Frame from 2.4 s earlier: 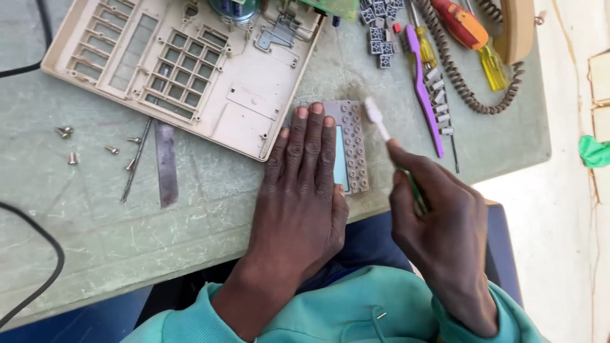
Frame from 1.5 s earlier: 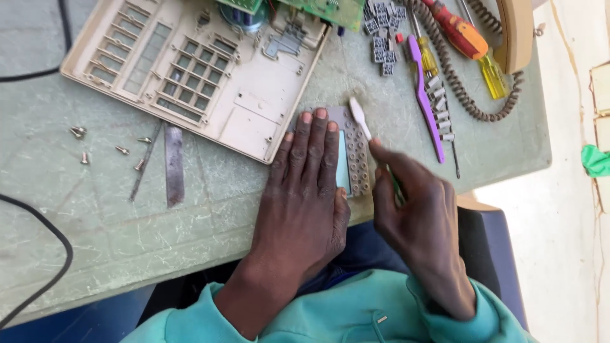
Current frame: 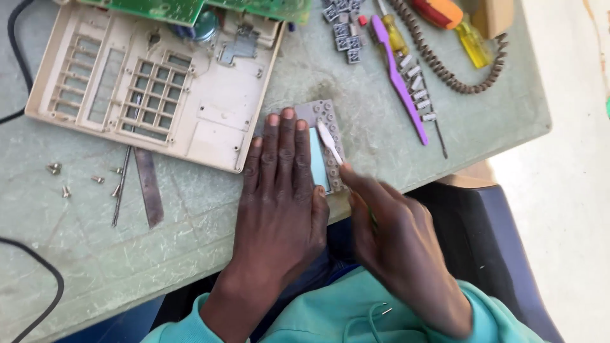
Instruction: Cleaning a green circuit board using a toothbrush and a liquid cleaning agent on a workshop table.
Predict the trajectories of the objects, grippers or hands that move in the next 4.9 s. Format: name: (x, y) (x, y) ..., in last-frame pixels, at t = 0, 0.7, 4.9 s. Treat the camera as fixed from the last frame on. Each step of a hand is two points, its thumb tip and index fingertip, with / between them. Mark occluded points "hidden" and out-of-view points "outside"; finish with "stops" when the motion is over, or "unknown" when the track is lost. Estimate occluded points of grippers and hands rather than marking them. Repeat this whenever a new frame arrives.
white and green toothbrush: (339, 162) (340, 131) (370, 149)
right hand: (355, 201)/(343, 170) (354, 173)/(342, 142) (263, 137)/(269, 125)

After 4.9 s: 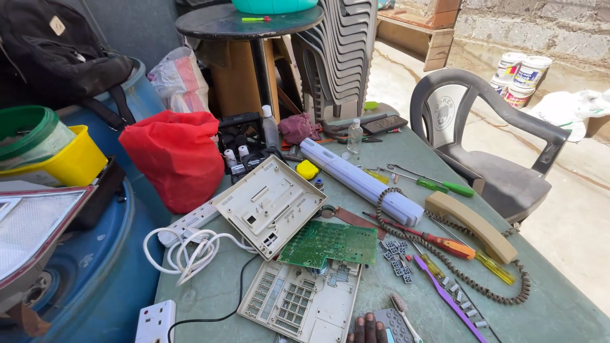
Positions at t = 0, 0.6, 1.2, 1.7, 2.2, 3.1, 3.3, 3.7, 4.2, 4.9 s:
white and green toothbrush: (410, 326) (410, 326) (410, 326) outside outside outside outside outside outside (399, 320)
right hand: (344, 332)/(349, 321) (344, 334)/(348, 322) outside outside outside outside unknown

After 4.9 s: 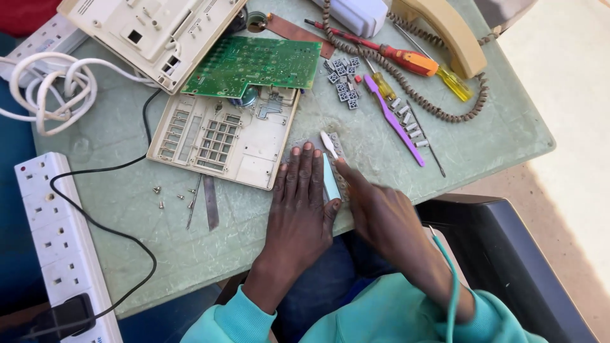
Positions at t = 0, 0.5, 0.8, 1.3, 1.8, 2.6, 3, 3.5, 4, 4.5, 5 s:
white and green toothbrush: (336, 158) (348, 181) (356, 181) (362, 209) (360, 202) (361, 207) (370, 222) (361, 184) (385, 180) (343, 173) (376, 119)
left hand: (337, 200)/(318, 155) (339, 203)/(317, 157) (341, 200)/(318, 155) (339, 204)/(316, 157) (339, 202)/(315, 156) (341, 202)/(316, 158) (339, 203)/(315, 158) (340, 201)/(314, 156) (321, 219)/(304, 172) (342, 237)/(321, 203) (325, 256)/(317, 227)
right hand: (356, 204)/(338, 167) (367, 211)/(353, 178) (374, 223)/(362, 192) (382, 244)/(365, 212) (373, 230)/(361, 205) (381, 238)/(368, 214) (392, 246)/(382, 222) (371, 212)/(368, 196) (401, 198)/(391, 184) (355, 186)/(344, 174) (396, 125)/(392, 122)

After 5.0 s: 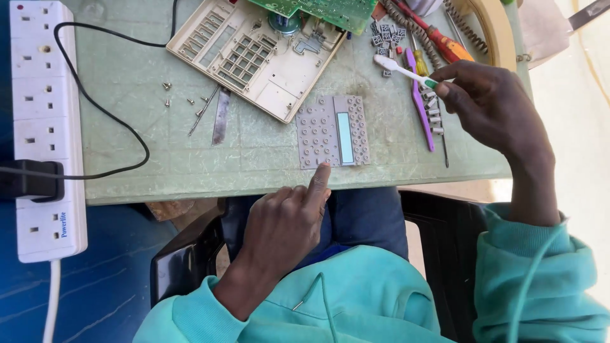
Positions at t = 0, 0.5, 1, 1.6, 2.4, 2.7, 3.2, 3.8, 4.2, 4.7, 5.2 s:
white and green toothbrush: (419, 78) (388, 120) (393, 103) (376, 118) (412, 98) (400, 121) (388, 126) (401, 116) (385, 129) (388, 136) (246, 127)
grey rubber keypad membrane: (333, 131) (333, 131) (333, 131) (333, 131) (333, 131) (333, 131) (333, 129) (347, 130) (351, 129) (353, 130) (206, 111)
left hand: (325, 197)/(328, 166) (324, 155)/(330, 130) (330, 146)/(336, 119) (328, 149)/(336, 121) (336, 149)/(337, 127) (307, 156)/(304, 142) (317, 139)/(285, 130) (343, 144)/(326, 127) (359, 159)/(327, 110) (368, 153)/(357, 134) (249, 152)/(207, 107)
right hand: (435, 90)/(429, 89) (402, 124)/(397, 121) (403, 113)/(397, 105) (388, 109)/(381, 104) (425, 109)/(426, 100) (397, 133)/(396, 135) (389, 143)/(388, 128) (384, 148)/(376, 138) (375, 153)/(369, 143) (374, 162)/(373, 144) (264, 132)/(256, 108)

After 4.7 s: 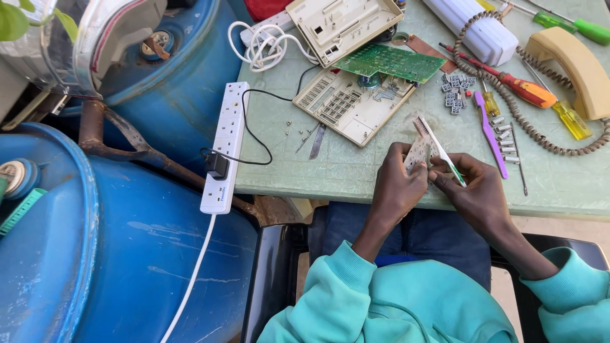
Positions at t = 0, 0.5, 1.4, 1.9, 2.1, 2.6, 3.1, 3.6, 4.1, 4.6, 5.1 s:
white and green toothbrush: (443, 153) (325, 133) (462, 43) (450, 44) (461, 40) (503, 56) (525, 63) (510, 58) (476, 55) (448, 88) (437, 92)
grey rubber keypad membrane: (418, 154) (307, 132) (288, 142) stops
green circuit board: (389, 63) (389, 63) (389, 63) (393, 60) (401, 62) (422, 80) (429, 80) (421, 73) (410, 81) (397, 97) (399, 90)
beige phone front housing with key holes: (353, 101) (353, 101) (353, 101) (357, 111) (365, 110) (390, 134) (407, 168) (400, 165) stops
left hand: (421, 164)/(415, 152) (325, 150)/(305, 124) (319, 90)/(304, 73) (321, 82)/(316, 84) (320, 79)/(320, 92) (338, 112)/(336, 120) (346, 154)/(346, 160) (355, 80)/(364, 81) (355, 77)/(369, 79) (351, 81)/(352, 93) (349, 78)/(354, 89)
right hand: (429, 174)/(430, 161) (336, 138)/(332, 122) (445, 66)/(435, 81) (436, 58)/(426, 69) (445, 58)/(434, 66) (475, 80)/(466, 77) (488, 87)/(481, 70) (476, 80)/(473, 60) (461, 69)/(456, 56) (458, 102)/(452, 93) (447, 110)/(438, 109)

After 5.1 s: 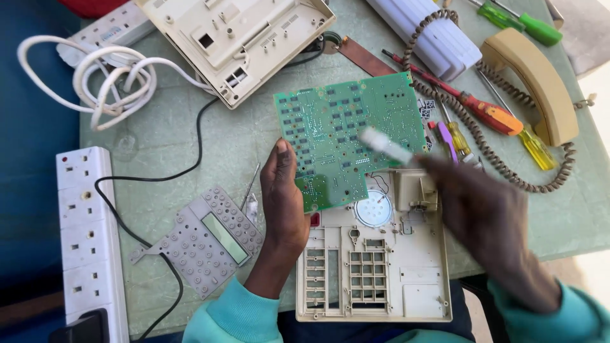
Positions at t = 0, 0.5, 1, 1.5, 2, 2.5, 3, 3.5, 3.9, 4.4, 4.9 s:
white and green toothbrush: (412, 159) (367, 178) (492, 75) (462, 132) (430, 107) (343, 135) (354, 198) (373, 237) (374, 185) (486, 165) (473, 183)
green circuit board: (347, 133) (347, 133) (352, 136) (354, 138) (350, 142) (346, 140) (356, 143) (360, 139) (359, 140) (350, 145) (360, 146)
left hand: (282, 145)/(287, 144) (283, 146)/(286, 176) (288, 147)/(291, 177) (288, 146)/(294, 177) (290, 146)/(296, 177) (287, 147)/(296, 177) (260, 145)/(314, 121) (296, 145)/(316, 146) (298, 148)/(303, 159) (293, 152)/(301, 140) (287, 145)/(313, 141)
right hand: (430, 188)/(417, 185) (416, 177)/(391, 163) (500, 102)/(490, 88) (476, 164)/(458, 149) (440, 136)/(426, 124) (372, 137)/(354, 125) (392, 205)/(368, 187) (410, 253)/(387, 240) (407, 213)/(386, 199) (515, 180)/(490, 166) (469, 191)/(464, 168)

